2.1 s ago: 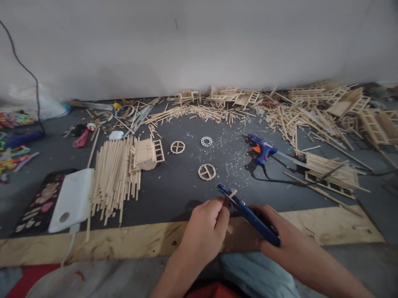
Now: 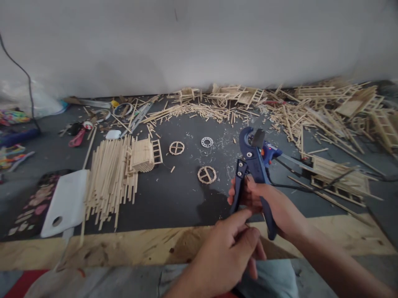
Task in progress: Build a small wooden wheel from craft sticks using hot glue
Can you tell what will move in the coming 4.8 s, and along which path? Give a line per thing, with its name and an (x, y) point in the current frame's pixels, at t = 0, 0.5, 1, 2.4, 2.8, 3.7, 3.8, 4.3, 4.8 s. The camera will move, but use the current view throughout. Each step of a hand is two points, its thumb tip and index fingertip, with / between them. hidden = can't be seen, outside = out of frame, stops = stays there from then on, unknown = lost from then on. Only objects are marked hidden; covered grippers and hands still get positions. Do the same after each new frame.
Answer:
blue cutting pliers: (251, 170) (248, 169) (263, 168) (165, 196) (163, 194) stops
wooden wheel with cross spokes: (206, 175) (206, 175) (206, 175) (206, 175) (206, 175) (208, 175) (209, 173) (216, 166) (217, 166)
short wooden stick piece: (234, 140) (234, 140) (234, 140) (232, 141) (231, 145) (228, 163) (228, 163) (223, 162) (225, 159)
left hand: (259, 231)/(261, 214) (249, 215)/(252, 222) (232, 217)/(239, 222) (158, 218)/(154, 207) (155, 214)/(153, 198) (212, 179)/(208, 159) (212, 178)/(207, 158) (222, 174)/(215, 152) (221, 168)/(216, 157)
right hand: (244, 181)/(231, 183) (239, 179)/(227, 180) (246, 171)/(245, 184) (234, 142)/(234, 139) (236, 142)/(235, 140) (227, 164)/(227, 162) (227, 164)/(227, 164) (224, 166)/(226, 167) (226, 164)/(229, 164)

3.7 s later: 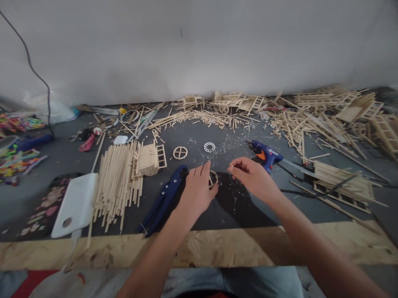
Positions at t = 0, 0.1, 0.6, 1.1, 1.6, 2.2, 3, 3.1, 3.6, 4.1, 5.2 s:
wooden wheel with cross spokes: (211, 179) (212, 177) (219, 170) (220, 170) (220, 170) (222, 171) (222, 171) (222, 171) (222, 171) (225, 174) (226, 178)
left hand: (215, 183)/(211, 163) (215, 182)/(210, 162) (225, 178)/(218, 157) (223, 172)/(219, 161) (223, 173)/(219, 160) (225, 175)/(222, 163) (225, 174)/(222, 163) (225, 175)/(222, 162) (224, 175)/(222, 163) (223, 170)/(224, 169) (226, 175)/(223, 174)

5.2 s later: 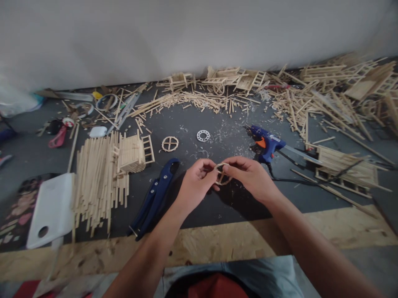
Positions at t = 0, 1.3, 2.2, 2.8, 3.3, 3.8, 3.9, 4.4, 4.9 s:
left hand: (222, 170)/(218, 169) (221, 170)/(226, 169) (221, 170)/(227, 174) (221, 170)/(227, 173) (220, 170)/(226, 174) (220, 171)/(220, 173) (220, 171)/(220, 173) (220, 170)/(224, 172) (222, 170)/(226, 173)

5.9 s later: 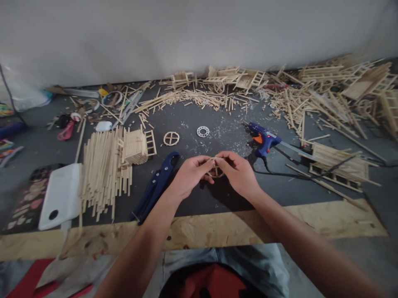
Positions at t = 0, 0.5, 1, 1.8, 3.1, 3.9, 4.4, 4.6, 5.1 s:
left hand: (218, 161)/(221, 164) (219, 163)/(220, 164) (220, 164)/(220, 168) (221, 167)/(222, 171) (222, 169)/(224, 172) (218, 165)/(219, 171) (219, 164)/(218, 168) (220, 165)/(218, 169) (217, 161)/(219, 166)
right hand: (217, 160)/(216, 160) (218, 160)/(215, 159) (218, 163)/(217, 160) (219, 161)/(220, 165) (231, 150)/(233, 153) (241, 147)/(242, 138) (219, 163)/(216, 163) stops

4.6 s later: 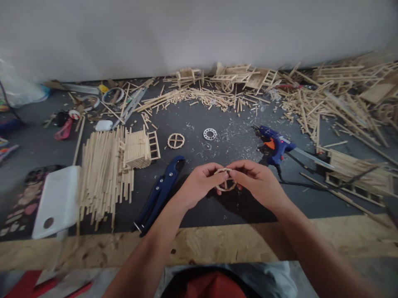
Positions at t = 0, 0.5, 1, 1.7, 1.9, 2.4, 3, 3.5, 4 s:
right hand: (230, 172)/(225, 171) (230, 169)/(227, 170) (227, 173)/(227, 172) (227, 171)/(231, 175) (227, 172)/(232, 177) (228, 172)/(232, 177) (227, 172)/(227, 174) (229, 172)/(229, 175) (229, 172)/(230, 177)

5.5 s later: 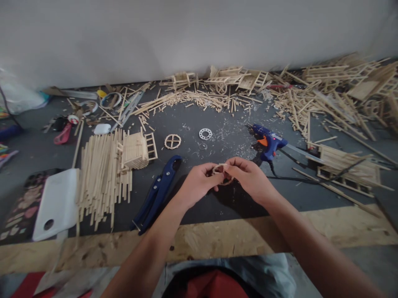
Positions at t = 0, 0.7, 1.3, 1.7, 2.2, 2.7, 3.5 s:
wooden wheel with cross spokes: (223, 175) (224, 172) (222, 173) (222, 172) (221, 173) (222, 168) (236, 158)
left hand: (227, 175)/(228, 173) (225, 168)/(227, 172) (226, 171)/(226, 174) (226, 171)/(227, 175) (225, 171)/(225, 175) (228, 171)/(225, 166) (206, 157)/(207, 155)
right hand: (224, 166)/(225, 172) (224, 165)/(226, 169) (224, 165)/(224, 171) (224, 165)/(224, 171) (222, 166)/(223, 171) (226, 162)/(225, 166) (243, 154)/(241, 154)

